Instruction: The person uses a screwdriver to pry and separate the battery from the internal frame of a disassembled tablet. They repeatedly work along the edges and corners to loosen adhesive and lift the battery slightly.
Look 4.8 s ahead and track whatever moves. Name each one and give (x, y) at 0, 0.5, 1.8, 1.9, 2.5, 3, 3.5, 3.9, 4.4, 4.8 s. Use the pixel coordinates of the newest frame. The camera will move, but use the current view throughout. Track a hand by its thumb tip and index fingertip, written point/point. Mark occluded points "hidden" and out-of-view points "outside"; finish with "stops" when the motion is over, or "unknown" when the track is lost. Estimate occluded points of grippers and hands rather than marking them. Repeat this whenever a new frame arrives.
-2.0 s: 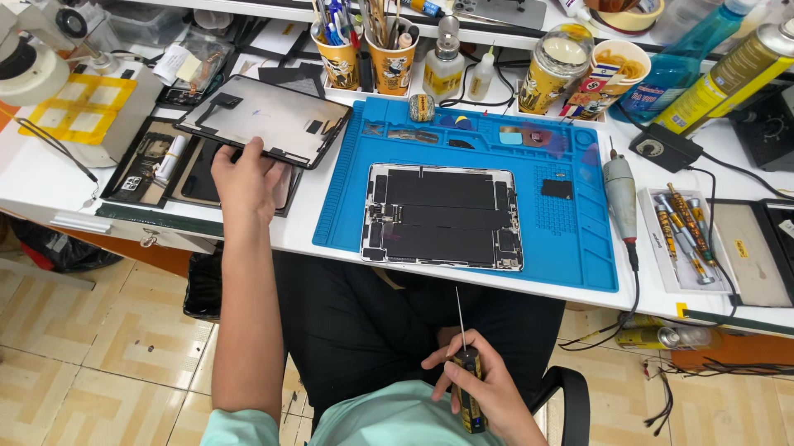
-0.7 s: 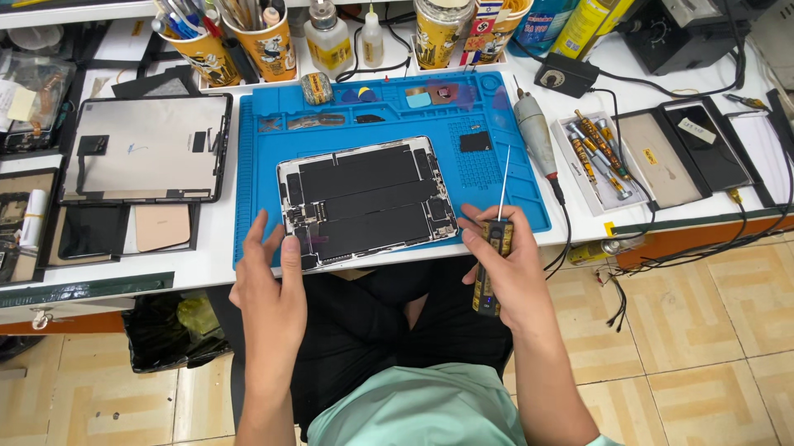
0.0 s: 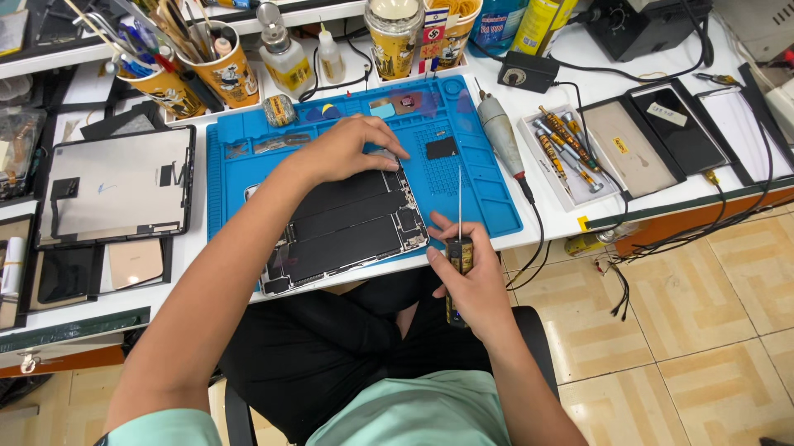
open tablet body with black battery: (344, 223) (343, 224) (342, 219) (342, 219) (342, 219) (342, 219) (340, 216) (337, 216) (339, 220) (326, 229)
screwdriver with black and yellow handle: (459, 264) (466, 257) (463, 261) (462, 260) (459, 270) (472, 277) (445, 323) (434, 325) (414, 329) (416, 327)
left hand: (399, 168)/(407, 156) (406, 169)/(408, 163) (154, 357)/(150, 349) (143, 377)/(142, 370) (95, 401)/(87, 398) (64, 422)/(33, 415) (317, 162)/(317, 145) (344, 156)/(327, 167) (344, 150)/(327, 163) (317, 206)/(328, 168)
right hand: (430, 251)/(441, 239) (437, 245)/(446, 235) (433, 252)/(448, 240) (432, 253)/(446, 242) (429, 257)/(443, 245) (443, 259)/(457, 248) (420, 305)/(434, 296) (405, 316)/(418, 306) (385, 320)/(396, 306) (388, 314)/(403, 302)

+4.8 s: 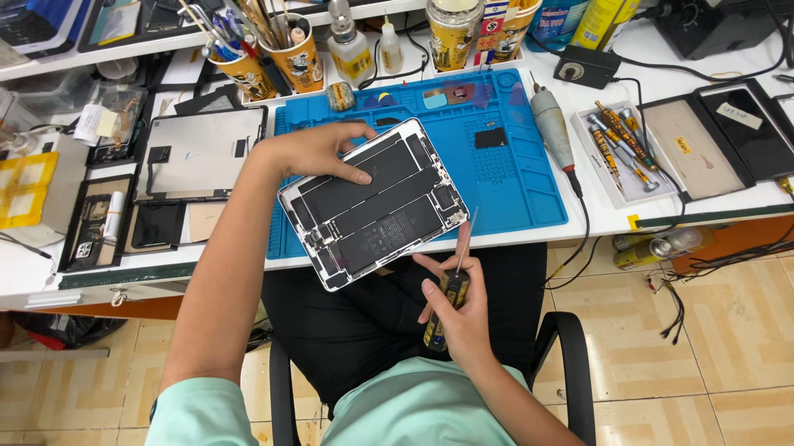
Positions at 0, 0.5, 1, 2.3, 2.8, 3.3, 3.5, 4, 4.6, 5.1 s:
open tablet body with black battery: (373, 204) (392, 289) (432, 357) (426, 364) (426, 363) (423, 358) (424, 338) (420, 215) (401, 204) (407, 217)
screwdriver with black and yellow handle: (450, 297) (506, 314) (550, 346) (546, 333) (537, 328) (533, 320) (513, 276) (427, 122) (393, 118) (417, 87)
left hand: (369, 179)/(381, 147) (337, 292)/(318, 245) (360, 380)/(347, 331) (302, 290)/(316, 279) (326, 316)/(324, 297) (326, 291)/(324, 296) (325, 280)/(325, 273) (330, 225)/(325, 206) (354, 243)/(317, 201) (358, 253)/(323, 209)
right hand: (425, 283)/(440, 273) (477, 305)/(507, 291) (511, 347)/(559, 328) (504, 332)/(537, 319) (498, 331)/(532, 316) (494, 325)/(524, 309) (478, 287)/(498, 264) (410, 148)/(411, 127) (382, 146)/(380, 125) (395, 102)/(403, 93)

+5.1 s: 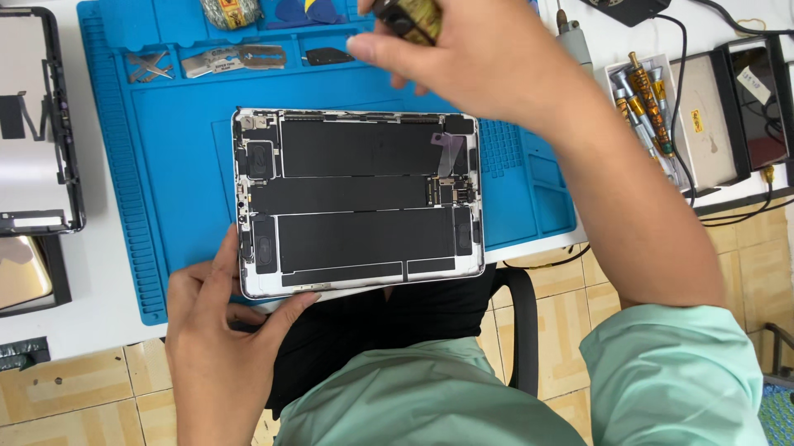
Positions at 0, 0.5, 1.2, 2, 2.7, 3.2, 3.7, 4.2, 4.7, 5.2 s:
open tablet body with black battery: (359, 202) (362, 188) (339, 179) (338, 173) (336, 173) (338, 174) (339, 174) (342, 177) (333, 180) (327, 181)
screwdriver with black and yellow handle: (409, 17) (440, 268) (388, 264) (387, 266) (385, 272) (391, 280) (387, 276) (408, 270) (381, 293) (383, 295)
left hand: (304, 299)/(228, 230) (302, 296)/(236, 233) (271, 302)/(228, 243) (271, 297)/(235, 256) (272, 296)/(234, 254) (272, 297)/(235, 255) (271, 299)/(235, 253) (276, 292)/(246, 244) (254, 299)/(237, 283) (253, 299)/(232, 286)
right hand: (363, 50)/(374, 24) (405, 294)/(363, 213) (368, 287)/(317, 217) (375, 287)/(323, 224) (383, 293)/(328, 235) (388, 301)/(331, 248) (381, 296)/(326, 238) (395, 294)/(346, 225) (388, 313)/(325, 262) (392, 316)/(325, 269)

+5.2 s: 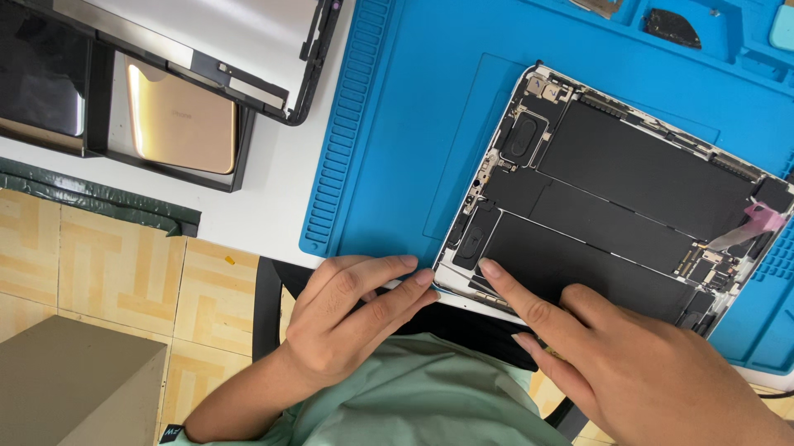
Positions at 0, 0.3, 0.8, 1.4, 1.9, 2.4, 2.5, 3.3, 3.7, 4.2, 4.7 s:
screwdriver with black and yellow handle: (541, 341) (538, 343) (537, 346) (538, 345) (540, 342) (546, 345) (547, 346) (549, 343) (555, 342) (558, 345) (559, 348)
left hand: (430, 292)/(425, 275) (432, 298)/(422, 272) (429, 298)/(419, 275) (427, 298)/(421, 275) (430, 296)/(421, 276) (428, 299)/(421, 277) (428, 299)/(421, 277) (430, 297)/(422, 280) (431, 307)/(421, 293) (429, 316)/(423, 306) (431, 313)/(425, 304)
right hand: (534, 362)/(488, 275) (528, 364)/(484, 281) (529, 362)/(480, 280) (529, 360)/(481, 280) (526, 356)/(485, 271) (526, 353)/(488, 265) (525, 352)/(488, 266) (529, 351)/(489, 258) (531, 350)/(489, 259) (522, 351)/(485, 256) (517, 355)/(487, 251)

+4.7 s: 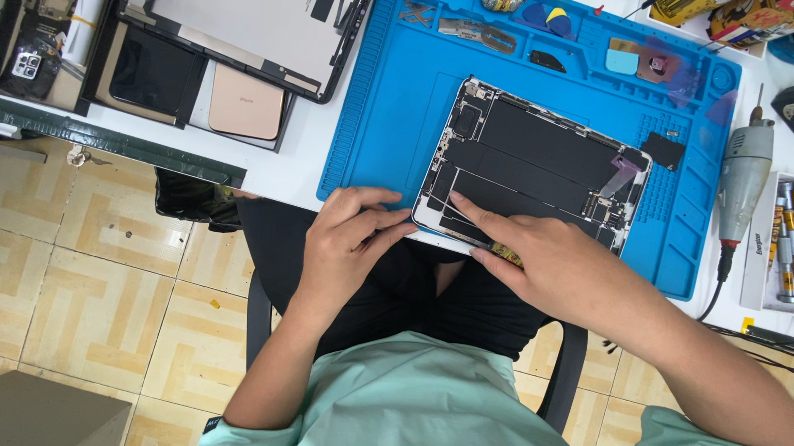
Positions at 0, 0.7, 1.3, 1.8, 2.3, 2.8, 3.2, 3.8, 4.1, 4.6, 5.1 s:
screwdriver with black and yellow handle: (504, 251) (504, 251) (505, 252) (514, 255) (514, 370) (502, 404) outside (506, 440) (660, 424) (635, 375) (643, 383)
left hand: (413, 227)/(408, 214) (413, 226)/(408, 213) (413, 226)/(409, 213) (412, 230)/(404, 200) (429, 363)/(454, 350) (416, 377)/(438, 380) outside/(440, 439) (283, 392)/(297, 373) (173, 281)/(179, 272) (133, 268)/(86, 230) (464, 221)/(445, 163)
right hand: (475, 259)/(450, 191) (479, 259)/(450, 194) (480, 258)/(449, 194) (481, 263)/(455, 193) (496, 383)/(451, 334) (481, 425)/(435, 371) outside/(429, 426) (514, 437)/(455, 421) (660, 410)/(641, 351) (633, 333)/(642, 284) (679, 339)/(662, 283)

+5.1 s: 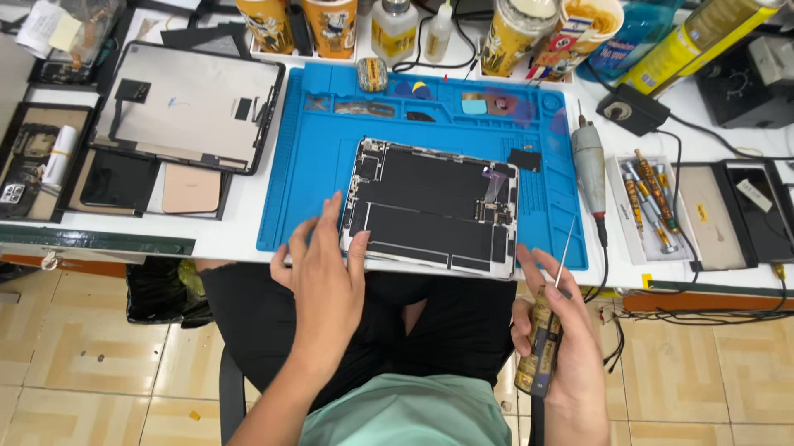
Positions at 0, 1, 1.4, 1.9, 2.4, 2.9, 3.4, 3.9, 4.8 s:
open tablet body with black battery: (431, 207) (421, 231) (435, 236) (441, 247) stops
screwdriver with black and yellow handle: (542, 334) (512, 398) (546, 281) (448, 184) (443, 184) stops
left hand: (365, 237)/(341, 197) (372, 207)/(359, 179) (405, 193)/(401, 174) (406, 193)/(379, 153) (392, 225)/(375, 172) stops
right hand: (548, 287)/(533, 253) (496, 417)/(465, 365) (515, 288)/(497, 217) (423, 190)/(401, 147) (425, 194)/(404, 147) stops

